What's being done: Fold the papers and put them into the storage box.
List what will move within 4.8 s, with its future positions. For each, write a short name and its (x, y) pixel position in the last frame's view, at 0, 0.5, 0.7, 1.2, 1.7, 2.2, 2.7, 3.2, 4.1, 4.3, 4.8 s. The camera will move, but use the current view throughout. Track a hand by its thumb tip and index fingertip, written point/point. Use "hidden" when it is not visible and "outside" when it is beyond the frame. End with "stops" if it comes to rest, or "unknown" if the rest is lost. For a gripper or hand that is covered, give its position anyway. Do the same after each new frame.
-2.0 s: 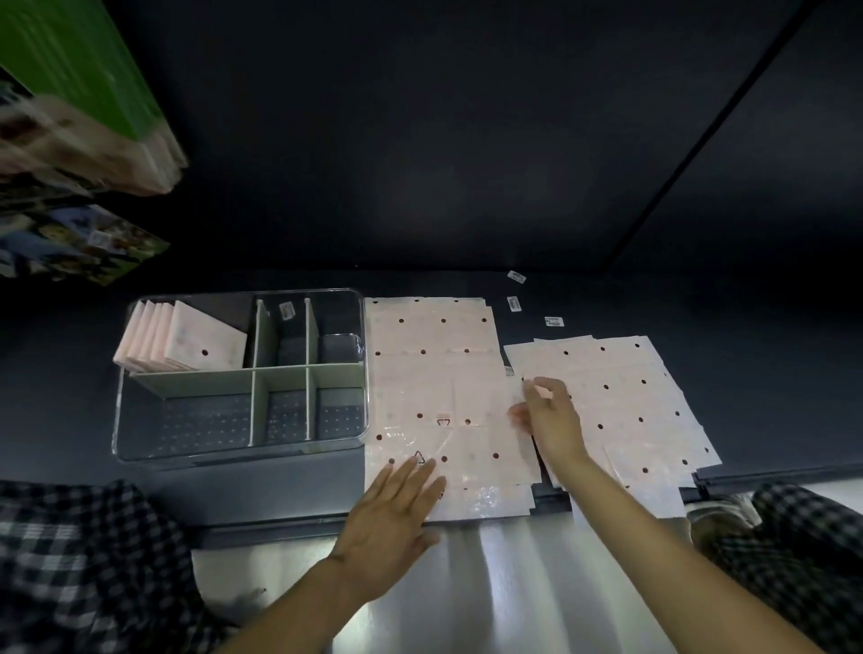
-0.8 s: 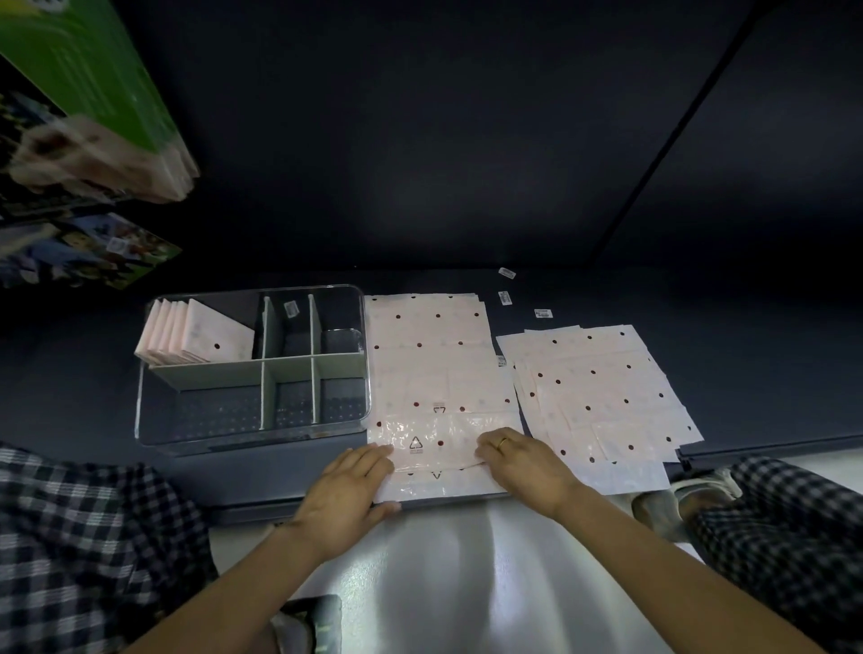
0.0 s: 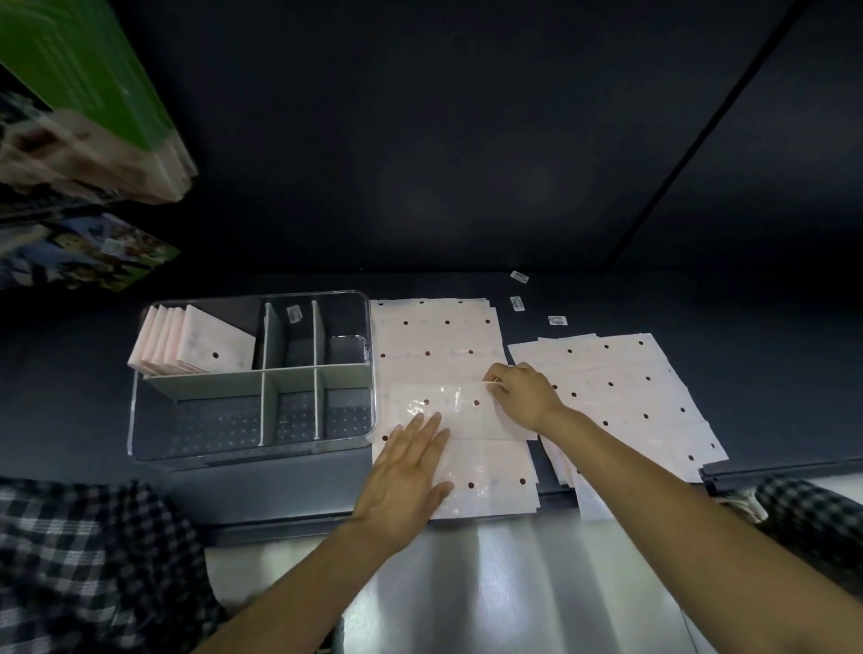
pink dotted plastic bag: (458, 411) (455, 411) (461, 412) (460, 417) (462, 417) (453, 447) (462, 450) (452, 442) (447, 447) (446, 448) (438, 455)
left hand: (452, 475)/(446, 421) (458, 472)/(460, 426) (454, 473)/(456, 424) (435, 470)/(432, 427) (431, 460)/(418, 429) (452, 493)/(458, 476) (438, 473)/(433, 505) (455, 494)/(457, 452) (417, 531)/(435, 470) (424, 527)/(436, 471) (435, 495)/(435, 457)
right hand: (493, 380)/(488, 380) (466, 404)/(463, 375) (453, 460)/(449, 420) (528, 450)/(521, 436) (561, 478)/(545, 462) (463, 514)/(480, 504) (474, 475)/(473, 464) (468, 436)/(493, 458) (486, 503)/(478, 475) (473, 492)/(472, 475) (502, 477)/(480, 461)

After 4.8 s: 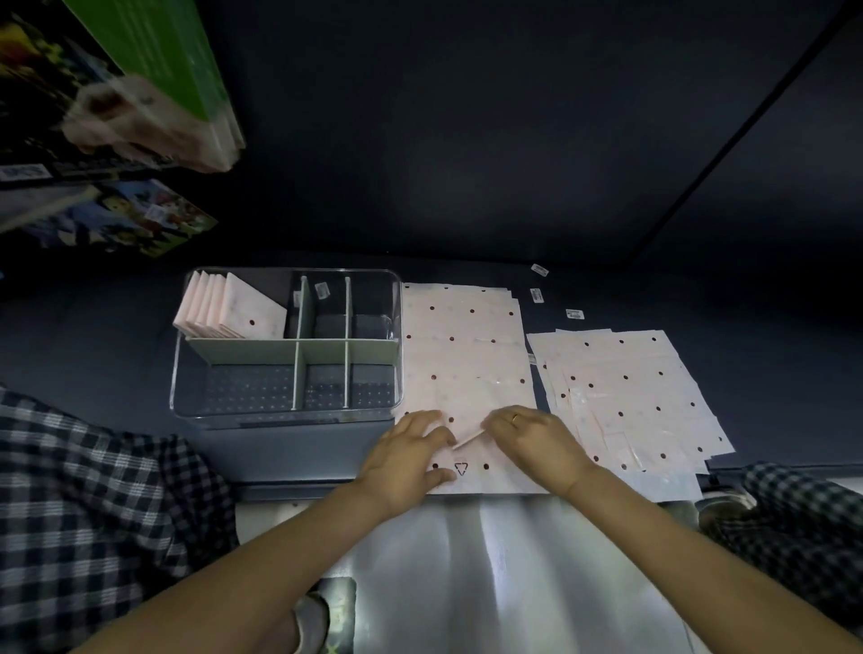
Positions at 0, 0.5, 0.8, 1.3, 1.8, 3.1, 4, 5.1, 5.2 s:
pink dotted plastic bag: (462, 429) (367, 334) (290, 283) (278, 305) (257, 308) stops
pink dotted plastic bag: (465, 380) (465, 380) (465, 380) (465, 380) (465, 380) (495, 400) (478, 420) (487, 410) (497, 413)
left hand: (455, 467)/(456, 433) (308, 344)/(312, 342) (233, 350)/(223, 310) (237, 350)/(216, 305) (253, 335)/(242, 299) (432, 414)/(439, 415) (444, 534)/(463, 488) (455, 450)/(466, 414) (450, 432)/(463, 389)
right hand: (518, 455)/(499, 439) (388, 307)/(376, 312) (300, 265)/(306, 267) (249, 293)/(266, 298) (281, 287)/(285, 293) (555, 420)/(563, 421) (519, 514)/(503, 478) (557, 427)/(558, 429) (555, 403)/(555, 406)

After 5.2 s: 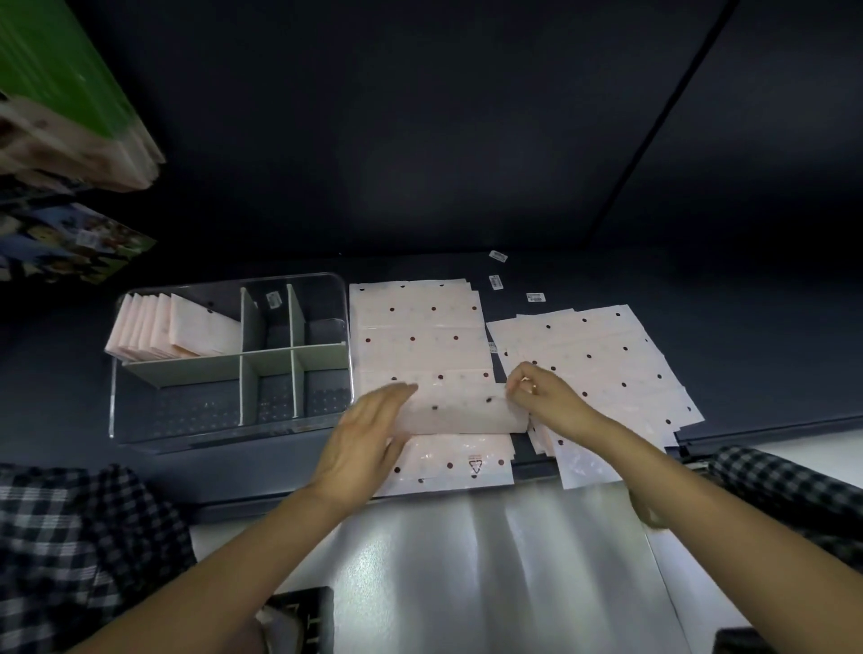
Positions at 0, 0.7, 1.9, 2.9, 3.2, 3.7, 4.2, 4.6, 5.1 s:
pink dotted plastic bag: (454, 407) (444, 410) (431, 430) (422, 430) (422, 430) (423, 422) (406, 394) (260, 343) (217, 311)
left hand: (403, 432)/(412, 387) (437, 466)/(429, 409) (417, 458)/(416, 462) (435, 516)/(435, 448) (433, 515)/(440, 446) (424, 486)/(424, 436) (378, 402)/(370, 406) (216, 342)/(219, 326) (176, 331)/(177, 329)
right hand: (510, 391)/(509, 394) (465, 428)/(461, 388) (444, 471)/(441, 439) (422, 459)/(406, 426) (433, 419)/(425, 384) (475, 481)/(456, 453) (437, 368)/(426, 377) (250, 334)/(259, 331) (200, 304)/(209, 302)

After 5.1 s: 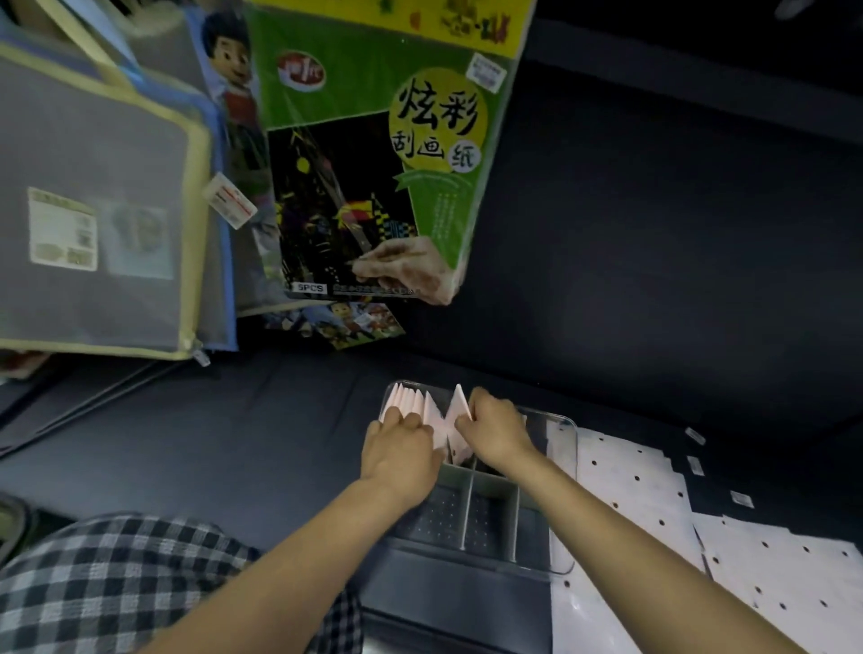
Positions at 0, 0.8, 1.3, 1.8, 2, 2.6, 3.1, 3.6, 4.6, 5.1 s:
pink dotted plastic bag: (457, 419) (443, 429) stops
pink dotted plastic bag: (627, 526) (627, 526) (658, 592) (697, 627) (717, 626) (705, 572) (665, 555) (685, 574) (699, 604) (671, 602)
left hand: (443, 438)/(429, 429) (443, 445)/(433, 420) outside/(599, 627) outside outside/(657, 648) (631, 648)/(649, 595) outside/(617, 614) (609, 652)/(598, 580) (631, 624)/(642, 574) outside/(643, 594)
right hand: (461, 416)/(470, 417) (485, 434)/(483, 427) outside outside outside (717, 519)/(704, 514) (684, 545)/(671, 515) outside/(739, 646) (728, 622)/(697, 610) (694, 574)/(671, 551)

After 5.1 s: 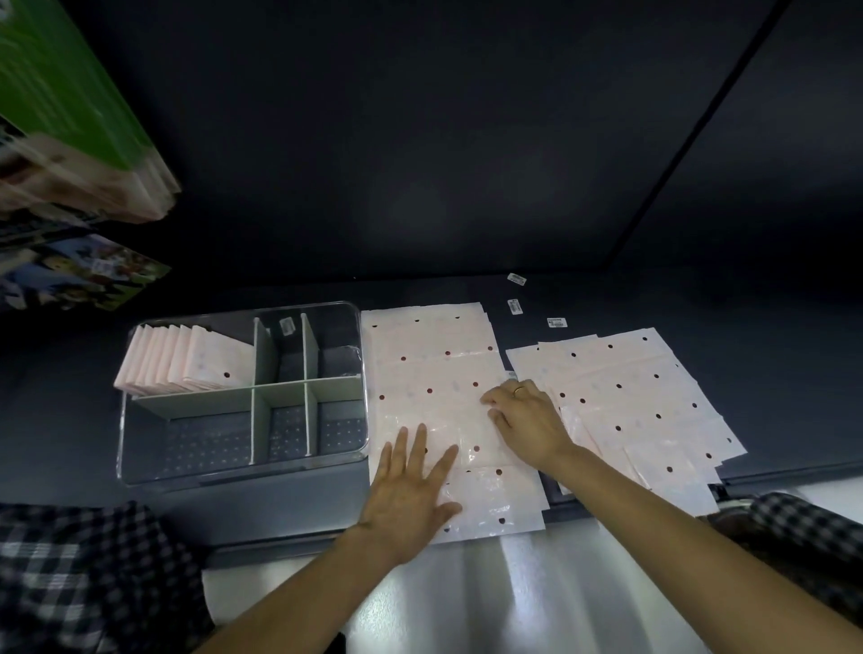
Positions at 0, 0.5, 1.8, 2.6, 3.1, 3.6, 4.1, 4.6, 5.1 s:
pink dotted plastic bag: (456, 437) (460, 443) (442, 451) (447, 442) (267, 357) (243, 343) (228, 344) (216, 359) (223, 357)
pink dotted plastic bag: (442, 384) (442, 384) (442, 384) (442, 384) (442, 384) (442, 384) (442, 384) (442, 384) (442, 433)
left hand: (459, 497)/(454, 437) (458, 502)/(460, 447) (430, 474)/(413, 455) (421, 458)/(434, 433) (201, 365)/(216, 338) (184, 381)/(194, 353) (186, 364)/(201, 363) (194, 380)/(205, 351) (381, 503)/(403, 467)
right hand: (499, 404)/(484, 391) (505, 465)/(497, 422) (480, 505)/(465, 477) (479, 415)/(461, 417) (264, 348)/(275, 350) (243, 338)/(250, 335) (196, 316)/(221, 348) (236, 338)/(232, 349) (478, 559)/(463, 493)

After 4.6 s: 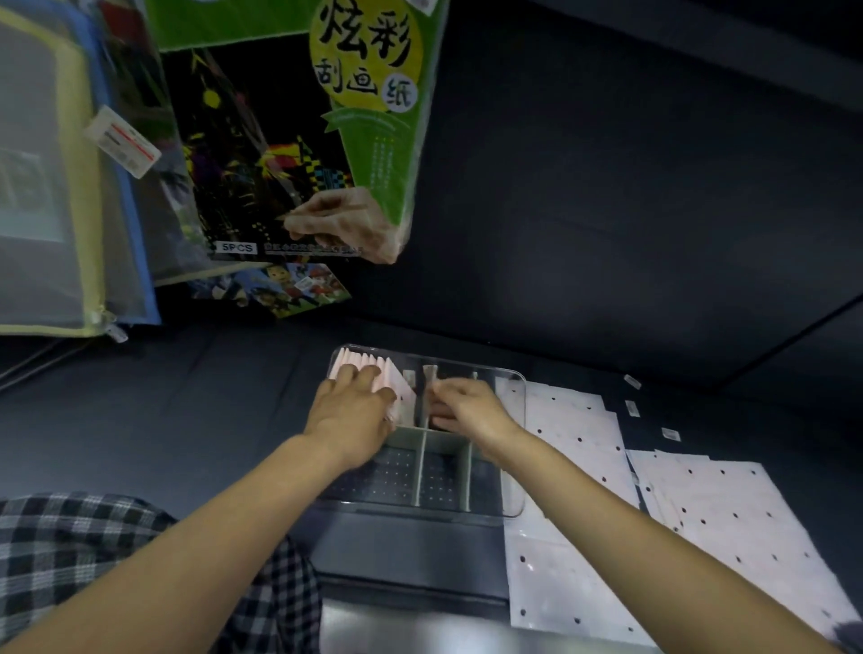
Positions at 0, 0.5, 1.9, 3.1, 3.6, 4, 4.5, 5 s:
pink dotted plastic bag: (566, 529) (584, 521) (597, 551) (573, 497) (571, 495) (579, 498) (577, 538) (576, 534)
left hand: (395, 413)/(398, 387) (552, 582)/(565, 550) (574, 614)/(578, 610) (583, 575)/(580, 522) (543, 578)/(536, 524) (581, 566)/(577, 509) (594, 610)/(607, 552) outside/(564, 593)
right hand: (434, 384)/(421, 392) outside/(599, 590) (662, 627)/(671, 619) (614, 565)/(599, 536) (624, 549)/(616, 524) (643, 528)/(615, 511) (632, 516)/(604, 497) (662, 639)/(630, 589)

